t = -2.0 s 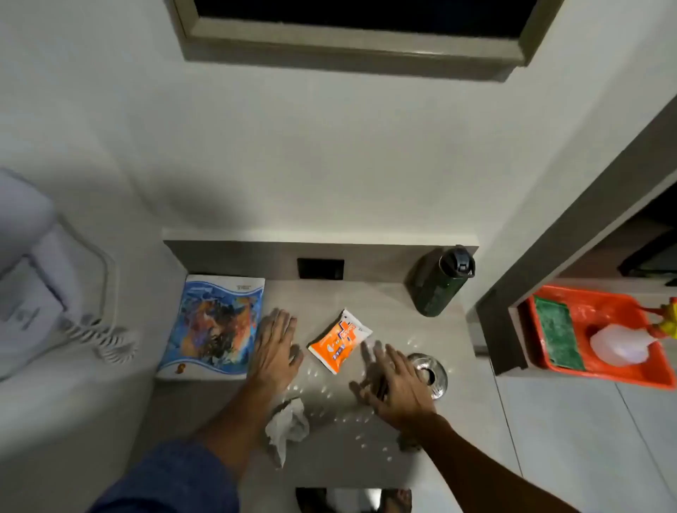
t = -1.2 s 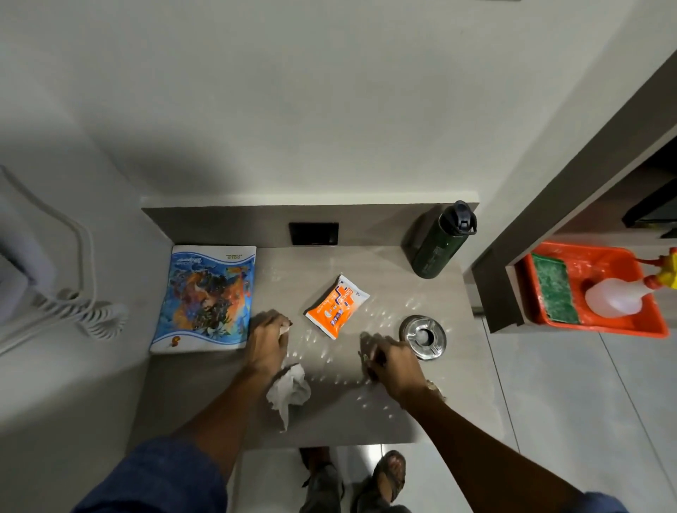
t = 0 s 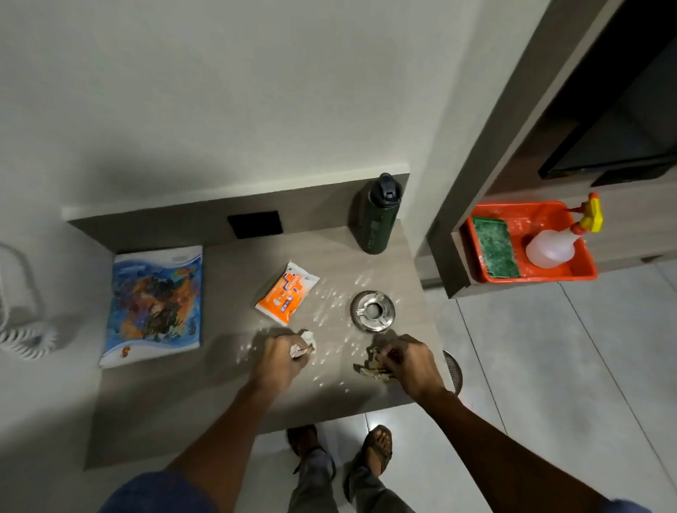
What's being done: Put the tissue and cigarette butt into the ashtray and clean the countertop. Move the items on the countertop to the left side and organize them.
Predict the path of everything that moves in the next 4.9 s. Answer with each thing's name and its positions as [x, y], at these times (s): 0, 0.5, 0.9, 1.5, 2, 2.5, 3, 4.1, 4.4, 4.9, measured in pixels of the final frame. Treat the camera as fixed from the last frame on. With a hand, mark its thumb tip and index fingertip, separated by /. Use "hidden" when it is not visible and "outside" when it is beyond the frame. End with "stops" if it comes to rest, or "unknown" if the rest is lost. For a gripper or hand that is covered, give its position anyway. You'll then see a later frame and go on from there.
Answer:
crumpled white tissue: [303, 345] [433, 308] [489, 325] [457, 348] [459, 342] hidden hidden hidden hidden hidden
crumpled brownish wrapper scrap: [374, 364] [507, 314] [543, 318] [508, 338] hidden hidden hidden hidden hidden hidden
orange and white packet: [287, 293] [287, 293] [287, 293] [287, 293] [287, 293] [287, 293] [287, 293] [263, 281] [167, 284] [136, 294]
round steel ashtray: [372, 311] [372, 311] [372, 311] [372, 311] [372, 311] [372, 311] [372, 311] [321, 296] [234, 286] [178, 296]
left hand: [309, 354]/[306, 352] [436, 322]/[434, 313] [492, 337]/[490, 322] [460, 361]/[457, 347] [462, 362]/[461, 359] [491, 314]/[478, 300] [381, 275]/[358, 248] [268, 298]/[253, 269] [181, 288]/[152, 277] [149, 302]/[125, 289]
right hand: [383, 360]/[385, 355] [467, 344]/[469, 343] [494, 367]/[496, 367] [467, 371]/[475, 377] [481, 373]/[483, 374] [486, 332]/[500, 325] [386, 292]/[403, 264] [294, 310]/[322, 271] [217, 308]/[228, 264] [170, 317]/[166, 273]

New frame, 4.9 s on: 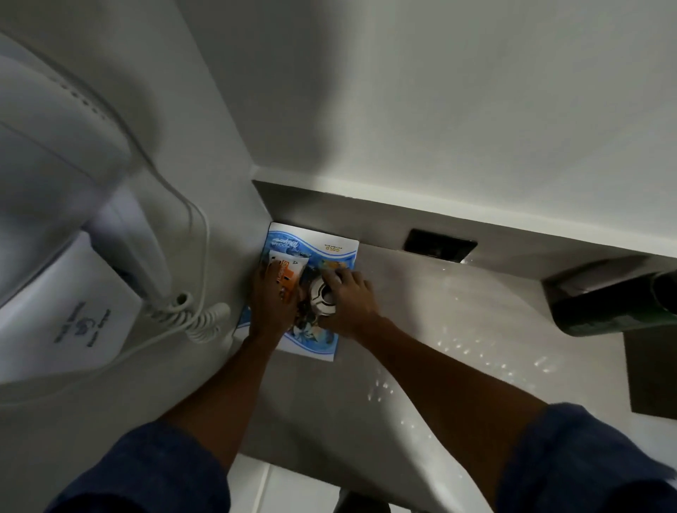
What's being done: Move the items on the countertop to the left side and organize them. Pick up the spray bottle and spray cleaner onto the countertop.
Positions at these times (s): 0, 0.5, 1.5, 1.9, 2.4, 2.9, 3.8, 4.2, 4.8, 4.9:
dark green water bottle: [619, 305] [619, 305] [629, 296] [474, 268] [386, 248] [380, 250] stops
left hand: [297, 292]/[277, 267] [327, 309]/[307, 283] [384, 410]/[359, 362] [384, 410]/[360, 360] [378, 405]/[359, 361] [381, 406]/[358, 362] [570, 435]/[540, 375] [638, 455]/[619, 399] [632, 465]/[607, 408] [635, 467]/[605, 407]
right hand: [316, 321]/[323, 266] [378, 338]/[402, 287] [598, 306]/[648, 295] [448, 287]/[489, 264] [363, 271]/[400, 238] [386, 303]/[429, 267] outside outside outside outside

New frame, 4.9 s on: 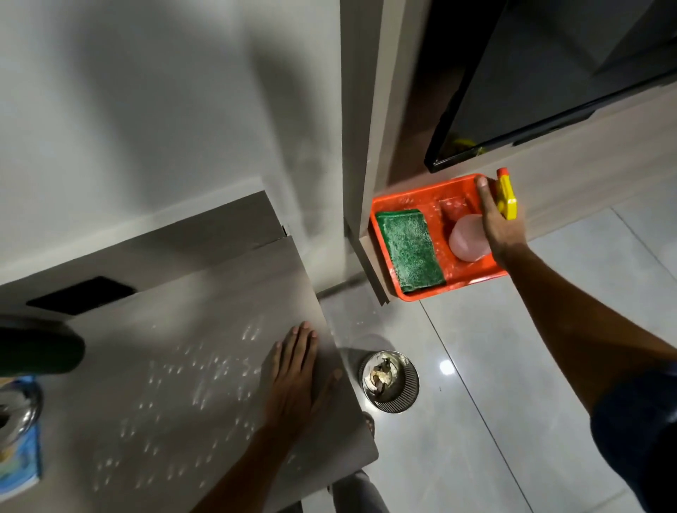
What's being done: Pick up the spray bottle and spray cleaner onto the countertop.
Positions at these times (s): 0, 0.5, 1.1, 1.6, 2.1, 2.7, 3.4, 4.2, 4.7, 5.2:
spray bottle with yellow trigger: [481, 226] [470, 235] [322, 345] outside outside outside [318, 505] [376, 330] [482, 233] [493, 218]
left hand: [334, 372]/[311, 334] [325, 367]/[305, 330] [146, 472]/[139, 429] outside outside outside outside/[53, 510] [248, 428]/[228, 377] [344, 395]/[320, 348] [346, 392]/[323, 351]
right hand: [483, 177]/[480, 182] [471, 188]/[462, 209] [241, 348]/[239, 348] outside outside outside outside [332, 335]/[335, 331] [472, 187]/[471, 209] [490, 173]/[487, 183]

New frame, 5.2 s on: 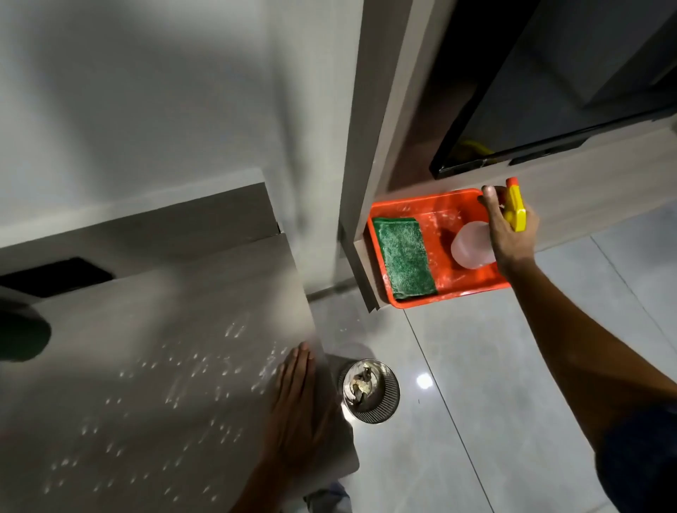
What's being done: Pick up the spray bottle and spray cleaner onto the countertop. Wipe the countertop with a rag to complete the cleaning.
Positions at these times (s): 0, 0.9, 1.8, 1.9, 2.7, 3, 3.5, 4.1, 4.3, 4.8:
folded green rag: [404, 257] [396, 255] [408, 240] [425, 236] [307, 388] [277, 394] [144, 394] [276, 441] [259, 436] outside
left hand: [330, 398]/[310, 354] [337, 391]/[312, 353] [342, 392]/[312, 351] [343, 392]/[310, 354] [132, 483]/[102, 441] outside outside outside outside outside
right hand: [491, 187]/[485, 197] [390, 246]/[407, 218] [418, 230]/[409, 226] [437, 236]/[414, 229] [288, 407]/[304, 351] [238, 417]/[277, 370] [87, 430]/[112, 374] [233, 470]/[259, 417] [210, 452]/[245, 402] outside/[28, 493]

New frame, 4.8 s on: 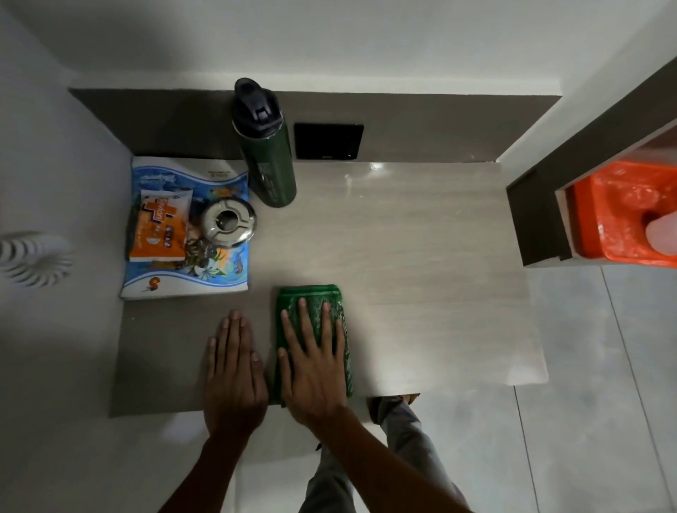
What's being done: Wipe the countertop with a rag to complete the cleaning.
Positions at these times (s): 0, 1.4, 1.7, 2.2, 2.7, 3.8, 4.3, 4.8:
folded green rag: [312, 341] [398, 314] [310, 319] [514, 346] [384, 320] [447, 288] [304, 326] [348, 358]
right hand: [283, 347]/[291, 309] [364, 321]/[394, 288] [283, 342]/[289, 297] [495, 352]/[517, 324] [356, 327]/[375, 290] [425, 286]/[445, 258] [288, 361]/[276, 315] [341, 395]/[328, 347]

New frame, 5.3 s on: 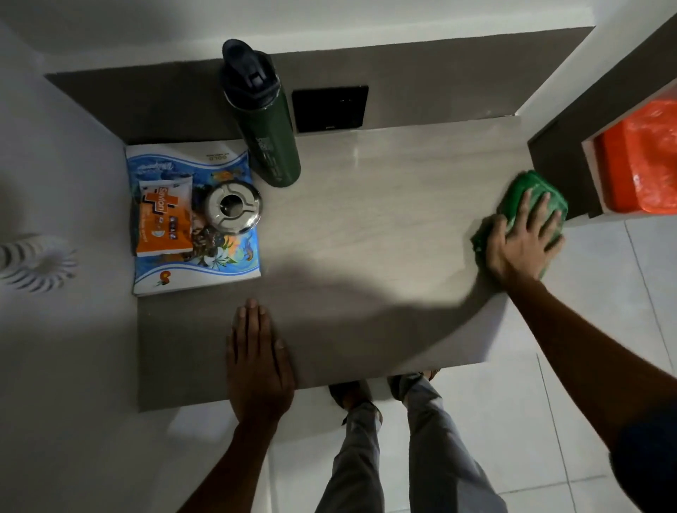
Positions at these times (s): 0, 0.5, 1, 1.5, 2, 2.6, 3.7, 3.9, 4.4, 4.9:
folded green rag: [523, 222] [332, 231] [319, 282] [490, 291] [399, 291] [330, 212] [410, 324] [364, 342] [417, 343] [672, 246]
left hand: [274, 340]/[257, 308] [270, 341]/[256, 310] [271, 342]/[255, 311] [271, 343]/[254, 311] [273, 343]/[255, 311] [272, 340]/[255, 309] [274, 343]/[255, 311] [275, 343]/[256, 312] [304, 336]/[278, 309] [473, 284]/[445, 250]
right hand: [501, 217]/[531, 194] [308, 248]/[309, 210] [313, 308]/[285, 279] [474, 301]/[482, 261] [374, 302]/[381, 263] [307, 224]/[303, 192] [389, 331]/[389, 295] [352, 345]/[341, 315] [435, 321]/[404, 318] outside/[669, 218]

